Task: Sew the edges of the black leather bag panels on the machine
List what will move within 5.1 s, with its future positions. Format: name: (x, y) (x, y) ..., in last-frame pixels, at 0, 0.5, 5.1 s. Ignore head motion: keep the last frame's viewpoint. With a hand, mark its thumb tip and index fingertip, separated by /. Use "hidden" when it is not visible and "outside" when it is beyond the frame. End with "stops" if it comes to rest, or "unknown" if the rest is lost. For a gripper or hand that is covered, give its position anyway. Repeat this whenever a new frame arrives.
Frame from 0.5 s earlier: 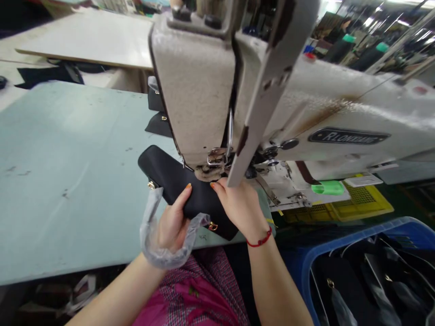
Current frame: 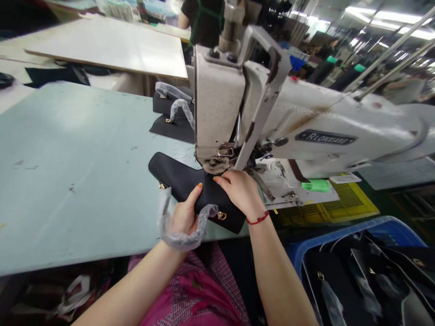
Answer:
black leather bag panel with wrapped handle: (196, 190) (195, 190) (175, 163)
right hand: (217, 177)/(220, 184) (218, 177)/(219, 183) (211, 213)/(203, 221)

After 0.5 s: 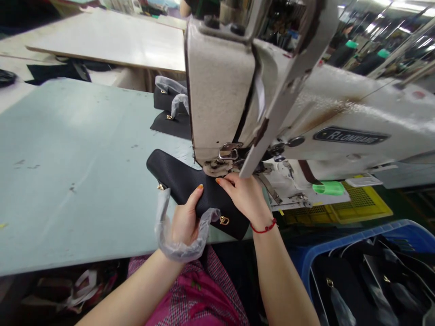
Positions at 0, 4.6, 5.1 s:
black leather bag panel with wrapped handle: (196, 193) (175, 164) (167, 178)
left hand: (204, 186)/(208, 183) (202, 178)/(200, 183) (200, 177)/(207, 186)
right hand: (220, 179)/(221, 185) (213, 215)/(205, 223) (214, 215)/(208, 224)

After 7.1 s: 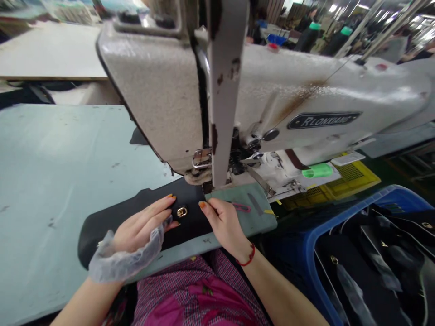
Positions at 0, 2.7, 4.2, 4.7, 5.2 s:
black leather bag panel with wrapped handle: (143, 225) (131, 204) (121, 204) (135, 224) (148, 243)
left hand: (169, 223)/(172, 213) (173, 196)/(166, 201) (193, 180)/(192, 193) unknown
right hand: (202, 203)/(214, 219) (196, 183)/(196, 204) (202, 229)/(209, 242) unknown

